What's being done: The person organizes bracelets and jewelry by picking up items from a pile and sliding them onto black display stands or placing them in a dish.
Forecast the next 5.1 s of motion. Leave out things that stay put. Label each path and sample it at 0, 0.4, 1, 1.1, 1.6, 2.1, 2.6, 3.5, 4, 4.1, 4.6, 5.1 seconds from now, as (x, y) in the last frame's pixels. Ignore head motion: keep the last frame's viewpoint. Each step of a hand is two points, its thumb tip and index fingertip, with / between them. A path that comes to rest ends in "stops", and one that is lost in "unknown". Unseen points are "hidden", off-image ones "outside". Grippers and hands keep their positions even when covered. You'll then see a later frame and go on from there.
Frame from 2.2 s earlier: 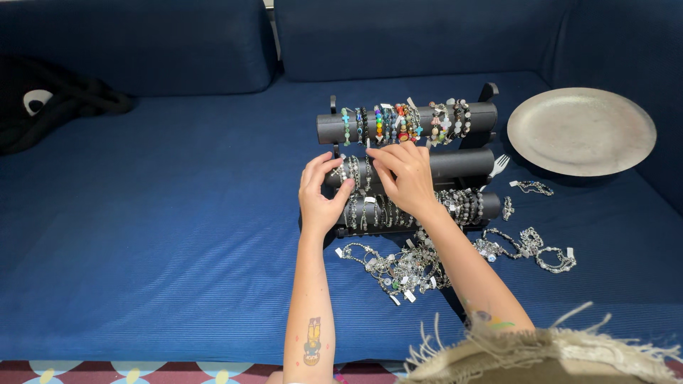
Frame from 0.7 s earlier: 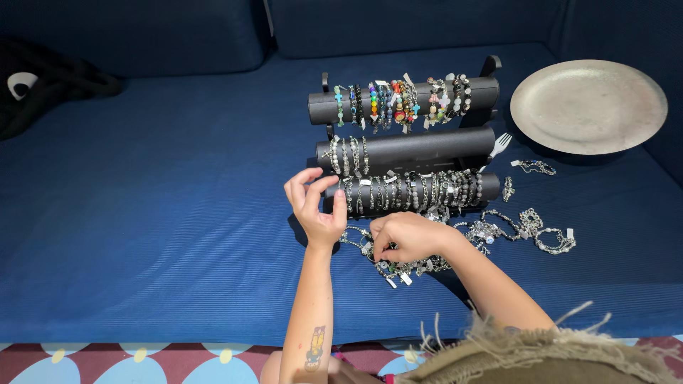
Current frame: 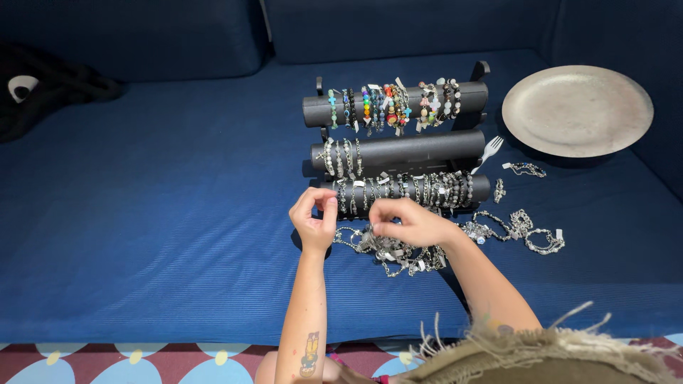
dark and silver beaded bracelet: (377, 237) (383, 212) (421, 229) (427, 232) (431, 228) (424, 226) (378, 232) (374, 233) (365, 279) stops
silver beaded bracelet: hidden (503, 228) (504, 228) (503, 228) (462, 241) (451, 235) (391, 252) (383, 254) (358, 266) stops
pale bead bracelet: hidden hidden hidden hidden hidden hidden (432, 271) (419, 228) (458, 183) (464, 176) (495, 146) (490, 148)
left hand: (333, 196)/(333, 195) (385, 229)/(379, 221) (419, 240)/(435, 221) (422, 239)/(439, 220) (424, 230)/(439, 211) (438, 244)/(441, 212) (388, 249)/(391, 219) (383, 252)/(386, 222) (365, 255)/(364, 239) (346, 214)/(345, 202) (310, 144)/(323, 159) (312, 151)/(322, 158)
right hand: (374, 231)/(378, 229) (392, 201)/(392, 198) (498, 230)/(497, 222) (505, 245)/(508, 234) (469, 220)/(461, 228) (457, 209)/(440, 212) (444, 276)/(435, 271) (430, 223)/(425, 229) (463, 178)/(449, 165) (458, 172)/(449, 160) (488, 152)/(494, 130) (485, 150)/(491, 130)

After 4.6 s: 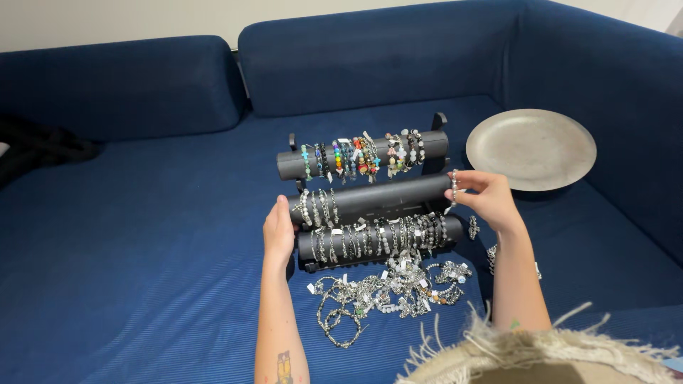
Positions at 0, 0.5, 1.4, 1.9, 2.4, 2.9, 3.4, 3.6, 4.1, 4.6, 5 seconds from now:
pale bead bracelet: (454, 190) (449, 192) (456, 176) (453, 179) (444, 175) (450, 162) (455, 164) (460, 169) (456, 171) (441, 198) (413, 201)
right hand: (448, 195)/(451, 176) (445, 194)/(448, 175) (452, 190)/(458, 162) (454, 188)/(454, 163) (446, 187)/(446, 159) (460, 168)/(450, 164) (451, 170)/(452, 154) (456, 177)/(456, 154) (460, 171)/(450, 158) (437, 186)/(431, 173) (414, 216)/(408, 182)

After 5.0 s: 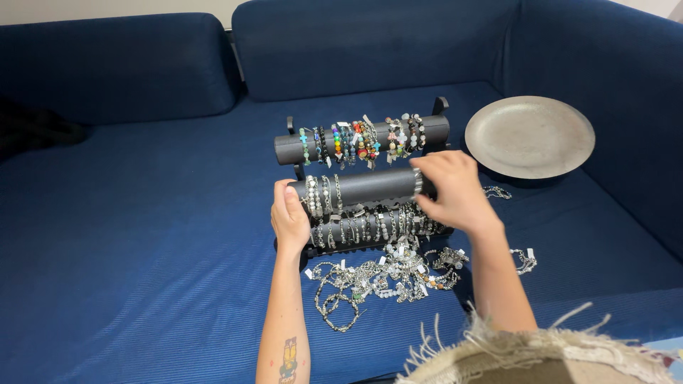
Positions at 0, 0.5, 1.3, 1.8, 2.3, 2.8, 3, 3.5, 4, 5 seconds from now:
thin silver bracelet: (338, 191) (341, 191) (338, 190) (337, 190) (336, 188) (333, 187) (330, 188) (329, 188) (331, 192) (323, 189)
pale bead bracelet: (417, 183) (352, 190) (350, 188) (350, 187) (348, 186) (345, 185) (342, 186) (340, 185) (343, 190) (332, 186)
silver chain bracelet with tag: hidden hidden hidden hidden (415, 288) (420, 263) (440, 227) (479, 188) (463, 177) (460, 166)
right hand: (418, 198)/(413, 164) (369, 205)/(362, 168) (429, 252)/(426, 246) (425, 256)/(426, 253) (425, 292)/(416, 286) (423, 256)/(426, 256) (443, 217)/(442, 225) (478, 178)/(478, 157) (462, 172)/(459, 151) (461, 197)/(472, 147)

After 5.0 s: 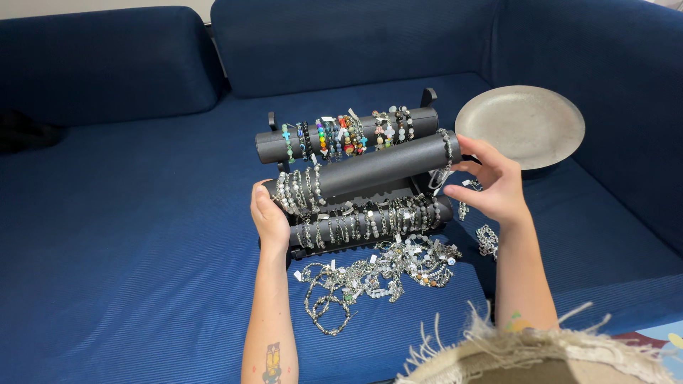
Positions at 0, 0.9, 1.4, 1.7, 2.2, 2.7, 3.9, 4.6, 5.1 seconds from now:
silver chain bracelet with tag: (445, 158) (445, 158) (450, 163) (448, 159) (462, 165) (472, 191) (470, 156) (445, 151) (447, 145)
right hand: (446, 189)/(456, 138) (451, 172)/(456, 137) (457, 161)/(460, 148) (460, 163)/(457, 144) (475, 155)/(482, 140) (473, 167)/(474, 142) (465, 157)/(466, 143) (459, 172)/(454, 157) (442, 170)/(446, 168)

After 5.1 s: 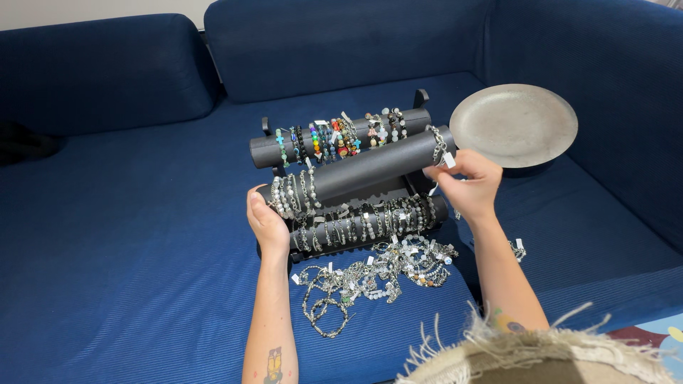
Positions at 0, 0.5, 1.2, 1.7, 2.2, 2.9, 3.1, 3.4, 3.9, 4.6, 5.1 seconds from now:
black display tube: (356, 171) (361, 178) (362, 182) (365, 187) (364, 189) (357, 184) stops
thin silver bracelet: (303, 189) (312, 192) (319, 194) (320, 195) (321, 196) (313, 193) stops
pale bead bracelet: (313, 186) (322, 189) (329, 191) (329, 192) (331, 195) (324, 190) stops
silver chain bracelet with tag: (439, 145) (428, 164) (352, 183) (344, 189) (337, 194) (333, 188) stops
silver link bracelet: hidden hidden hidden hidden hidden hidden hidden hidden (389, 258) (391, 236) (417, 221)
left hand: (252, 196)/(272, 189) (259, 194)/(272, 188) (266, 192)/(275, 189) (264, 193)/(276, 187) (265, 194)/(276, 190) (258, 195)/(271, 189) stops
right hand: (434, 170)/(438, 168) (431, 180)/(425, 151) (364, 194)/(350, 187) (347, 201)/(341, 181) (333, 201)/(333, 172) (410, 272)/(410, 258) (414, 245)/(419, 245) (400, 272)/(390, 267) (394, 265)/(389, 261) (401, 224)/(399, 224) (426, 205)/(412, 210)

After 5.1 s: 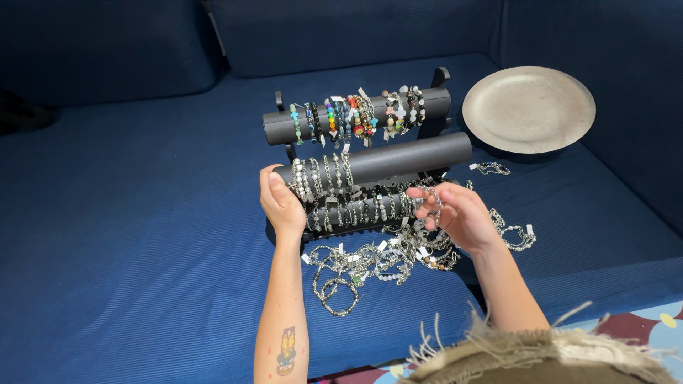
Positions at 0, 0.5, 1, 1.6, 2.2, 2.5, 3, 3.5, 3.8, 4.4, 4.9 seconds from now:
black display tube: (372, 163) (375, 166) (376, 162) (377, 164) (385, 169) (386, 170) (380, 164) stops
silver link bracelet: (433, 206) (494, 163) (462, 144) (411, 159) (394, 170) (371, 172) (365, 169) stops
dark metal bracelet with tag: hidden hidden hidden hidden hidden hidden hidden (380, 256) (390, 244) (456, 190) (454, 203)
right hand: (444, 190)/(428, 195) (478, 166)/(491, 152) (469, 150)/(468, 126) (417, 172)/(409, 164) (402, 171)/(403, 163) (379, 188)/(381, 173) (382, 255)/(379, 254) (381, 255)/(381, 251) (405, 225)/(402, 230) (476, 175)/(459, 184) (468, 190)/(445, 188)

